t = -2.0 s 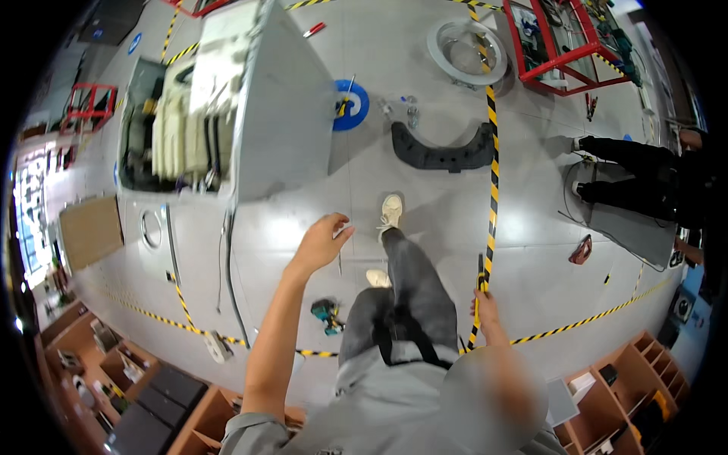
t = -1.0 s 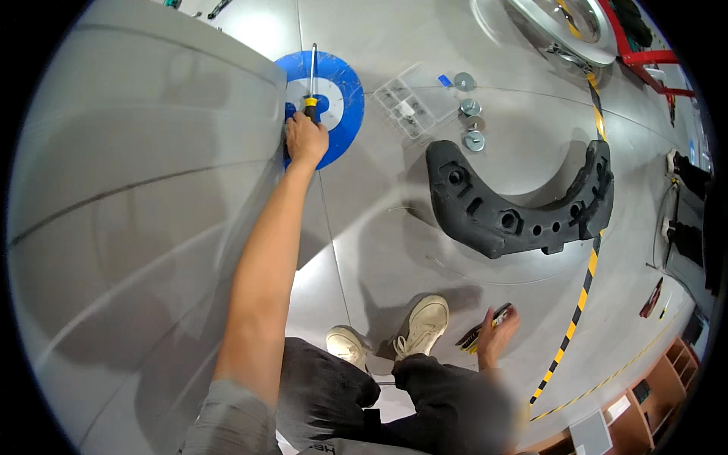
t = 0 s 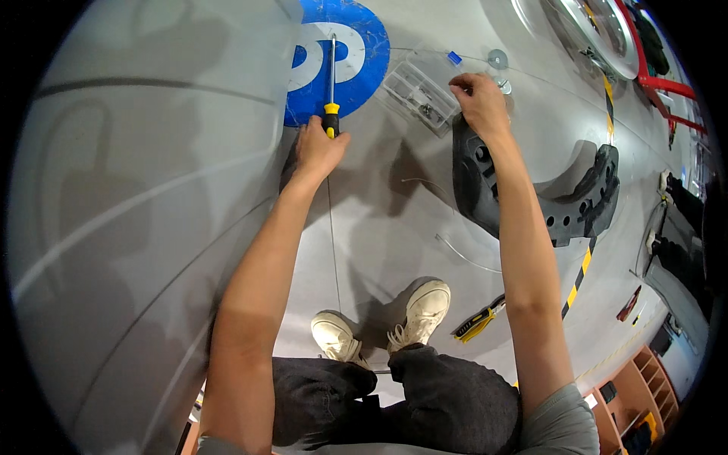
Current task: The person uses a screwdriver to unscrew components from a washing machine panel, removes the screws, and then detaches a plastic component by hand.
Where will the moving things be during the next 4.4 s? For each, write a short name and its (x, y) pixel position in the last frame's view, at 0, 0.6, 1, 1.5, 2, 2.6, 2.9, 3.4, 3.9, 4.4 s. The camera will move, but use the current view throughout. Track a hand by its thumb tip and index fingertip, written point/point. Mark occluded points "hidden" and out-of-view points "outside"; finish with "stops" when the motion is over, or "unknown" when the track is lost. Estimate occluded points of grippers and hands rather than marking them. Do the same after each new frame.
yellow and black screwdriver: (332, 97) (333, 97) (331, 96) (354, 181) hidden hidden hidden hidden hidden hidden
left hand: (345, 135)/(321, 126) (345, 136)/(321, 126) (343, 133)/(319, 122) (362, 208)/(373, 225) unknown
right hand: (455, 86)/(454, 82) (429, 92)/(430, 89) (438, 84)/(438, 82) (373, 186)/(360, 160) unknown

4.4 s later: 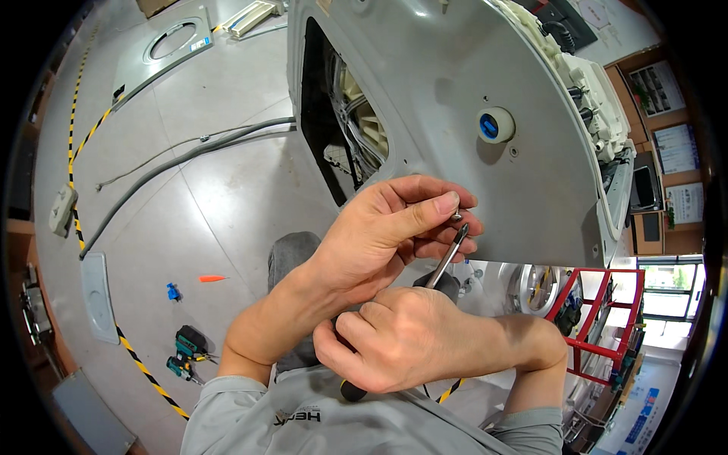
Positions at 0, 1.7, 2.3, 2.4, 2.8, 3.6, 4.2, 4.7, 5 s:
yellow and black screwdriver: (421, 301) (421, 273) (413, 212) (401, 207) (328, 233) (344, 232) (343, 225) (340, 225) (345, 220)
small silver screw: (456, 216) (479, 179) (475, 129) (473, 111) (472, 106) (493, 118) (483, 110) (491, 117) (494, 115)
left hand: (444, 192)/(464, 198) (470, 178)/(475, 179) (287, 346)/(303, 280) (305, 348)/(303, 303) (265, 299)/(272, 261) (272, 283)/(277, 249) (272, 283)/(279, 251) (269, 276)/(273, 243) (272, 274)/(278, 239)
right hand: (369, 338)/(353, 326) (355, 327)/(351, 314) (324, 267)/(320, 256) (309, 270)/(300, 246) (610, 137)/(631, 99) (555, 80)/(554, 48) (558, 86)/(562, 66) (560, 83)/(556, 65) (564, 82)/(558, 65)

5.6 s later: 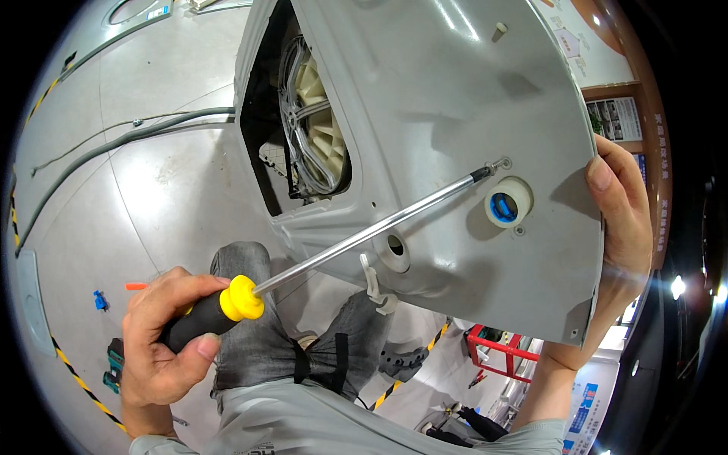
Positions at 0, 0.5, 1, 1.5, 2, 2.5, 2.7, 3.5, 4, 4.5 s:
yellow and black screwdriver: (296, 271) (301, 270) (290, 263) (268, 266) (268, 260) (268, 259) (264, 254) (260, 236) (267, 240) (274, 261)
small silver screw: (497, 166) (502, 169) (500, 167) (507, 167) (505, 166) (509, 168) (513, 168) (506, 167) stops
left hand: (219, 345)/(214, 284) (225, 344)/(219, 284) (208, 344)/(189, 274) (138, 351)/(108, 284) (146, 365)/(97, 273) (185, 372)/(108, 272) (187, 380)/(112, 265) (156, 318)/(129, 276) (192, 316)/(133, 254) (202, 345)/(149, 268)
right hand: (586, 160)/(569, 134) (582, 163)/(561, 131) (588, 161)/(562, 129) (587, 158)/(555, 124) (579, 155)/(555, 124) (570, 159)/(547, 120) (567, 157)/(549, 120) (587, 143)/(563, 118) (596, 141)/(559, 127) (594, 140)/(559, 127)

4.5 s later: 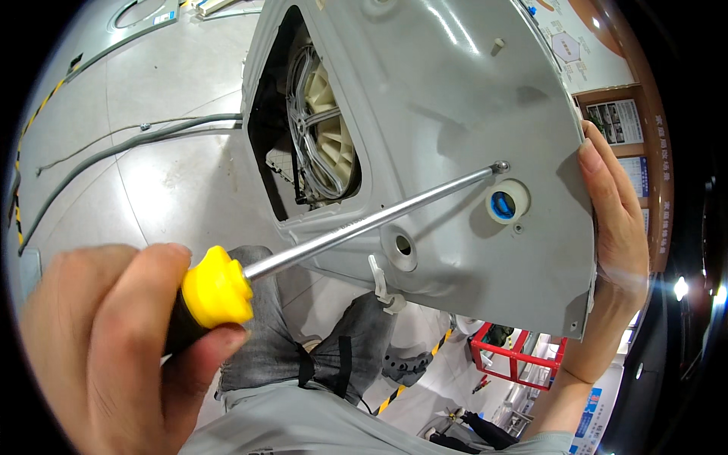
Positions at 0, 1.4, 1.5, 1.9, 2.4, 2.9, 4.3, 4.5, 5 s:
yellow and black screwdriver: (296, 254) (477, 82) (476, 80) (420, 59) (297, 305) (384, 327) (318, 302) stops
small silver screw: (502, 167) (497, 161) (495, 161) (459, 153) hidden hidden hidden hidden hidden
left hand: (224, 333)/(177, 258) (501, 158)/(474, 171) (500, 157)/(474, 170) (459, 141)/(438, 158) (385, 335)/(368, 323) (378, 352)/(372, 349) (322, 319)/(316, 311) stops
right hand: (586, 143)/(555, 132) (566, 144)/(533, 140) (566, 143)/(533, 138) (561, 165)/(535, 133) (609, 235)/(595, 206) (498, 338)/(491, 333) (380, 283)/(381, 279) stops

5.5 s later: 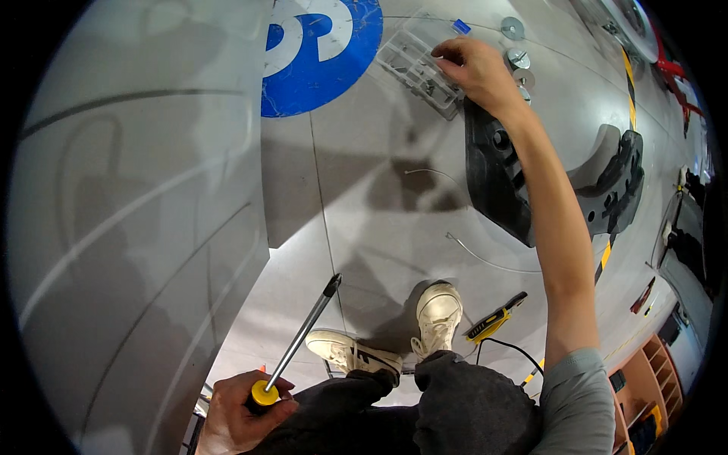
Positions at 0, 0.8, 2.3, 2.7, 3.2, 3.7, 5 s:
right hand: (441, 59)/(440, 50) (443, 79)/(435, 71) unknown

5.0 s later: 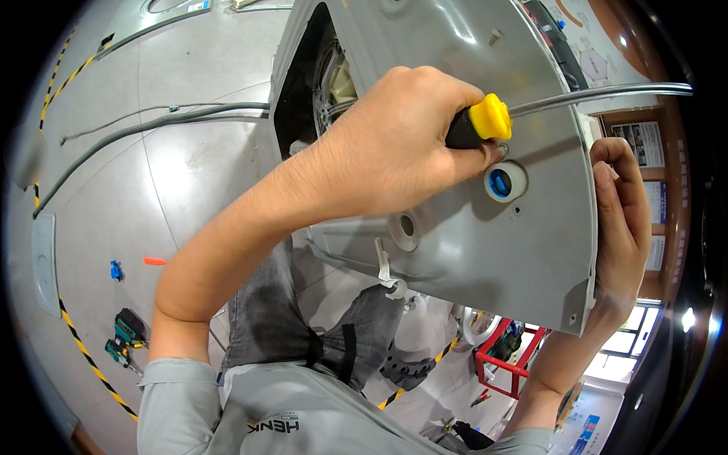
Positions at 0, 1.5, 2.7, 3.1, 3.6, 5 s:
yellow and black screwdriver: (532, 107) (309, 163) (314, 171) (311, 170) (307, 176) (302, 183)
left hand: (484, 155)/(473, 140) (291, 208)/(260, 192) (298, 207)/(258, 191) (293, 198)/(251, 174) (283, 211)/(247, 184) (262, 226)/(242, 185)
right hand: (601, 164)/(585, 147) (590, 164)/(574, 154) (588, 166)/(570, 144) (588, 167)/(571, 142) (588, 164)/(571, 140) (586, 166)/(569, 128)

